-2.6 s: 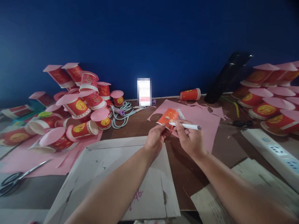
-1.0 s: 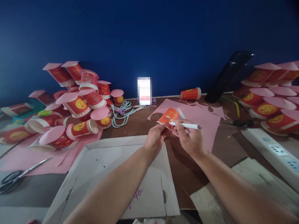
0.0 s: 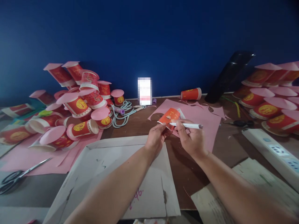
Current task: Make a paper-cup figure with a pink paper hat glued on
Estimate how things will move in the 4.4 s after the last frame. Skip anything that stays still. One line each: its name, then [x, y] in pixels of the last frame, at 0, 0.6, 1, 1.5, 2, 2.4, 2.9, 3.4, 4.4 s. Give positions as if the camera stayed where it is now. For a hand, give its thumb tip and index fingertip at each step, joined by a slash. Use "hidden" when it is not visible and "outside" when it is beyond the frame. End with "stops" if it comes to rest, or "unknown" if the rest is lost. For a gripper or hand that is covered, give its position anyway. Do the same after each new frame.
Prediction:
red paper cup: [169, 118] [171, 117] [169, 115] [169, 114] [171, 112] [173, 112] stops
white marker pen: [186, 125] [184, 128] [184, 127] [179, 126] [182, 125] [189, 124] [194, 126] [194, 124] [194, 123]
left hand: [168, 122]/[169, 125] [168, 123]/[168, 126] [164, 121]/[167, 122] [166, 122]/[169, 123] [166, 116]/[167, 118] [169, 116]/[170, 117] [168, 116]/[169, 117] [170, 117]/[170, 118] [172, 116]/[171, 119]
right hand: [177, 125]/[175, 124] [174, 127]/[172, 125] [175, 128]/[174, 120] [172, 128]/[171, 123] [176, 126]/[172, 120] [183, 124]/[184, 112] [184, 124]/[183, 115] [185, 124]/[183, 116] [185, 121]/[182, 116]

